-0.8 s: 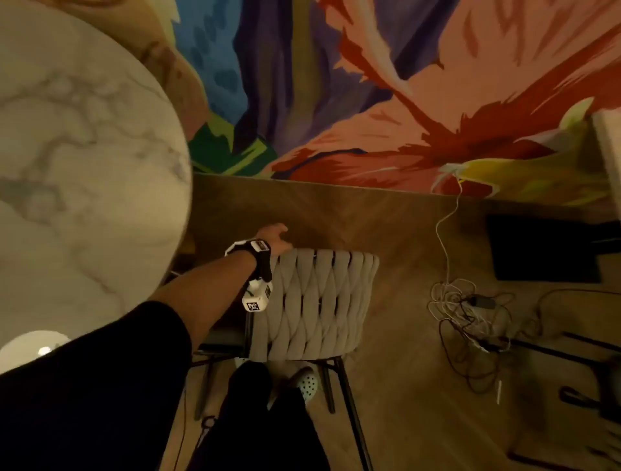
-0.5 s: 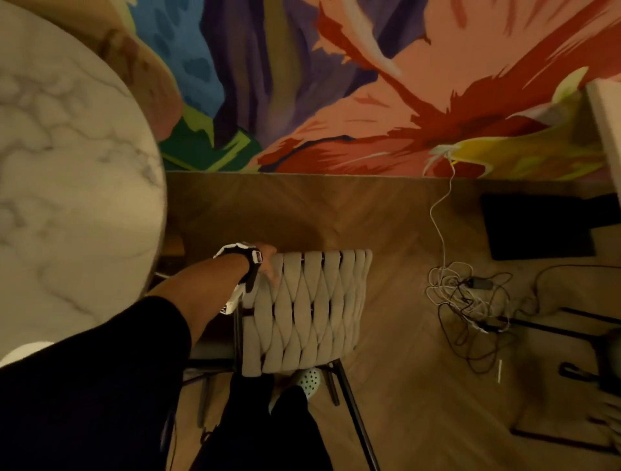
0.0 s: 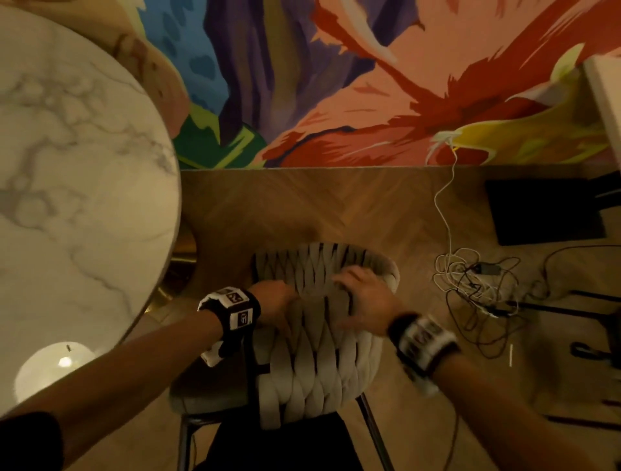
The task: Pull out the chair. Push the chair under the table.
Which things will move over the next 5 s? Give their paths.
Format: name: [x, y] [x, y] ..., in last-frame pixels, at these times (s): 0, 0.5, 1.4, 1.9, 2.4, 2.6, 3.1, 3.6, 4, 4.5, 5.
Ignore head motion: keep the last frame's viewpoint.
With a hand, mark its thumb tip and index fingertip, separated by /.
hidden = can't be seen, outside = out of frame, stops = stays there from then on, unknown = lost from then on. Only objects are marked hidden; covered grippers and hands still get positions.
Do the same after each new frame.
gray woven-back chair: [306, 340] [339, 313] [349, 300] [353, 302] [333, 249] [318, 227] [289, 200] [287, 206] [284, 214] [282, 213] [278, 207]
left hand: [294, 338]/[294, 317] [337, 315]/[329, 289] [292, 406]/[293, 407] [268, 418]/[270, 420] [266, 403]/[271, 369] [258, 362]/[265, 348] [225, 323]/[229, 297] [232, 346]/[227, 301] [222, 344]/[218, 321] [204, 326]/[206, 321] [202, 332]/[203, 334]
right hand: [334, 322]/[332, 286] [383, 316]/[388, 295] [365, 417]/[356, 402] [430, 370]/[422, 370] [405, 311]/[403, 301] [392, 288]/[391, 282] [362, 256]/[363, 248] [357, 265]/[359, 255] [362, 273]/[360, 265] [360, 277]/[361, 267] [366, 228]/[367, 229]

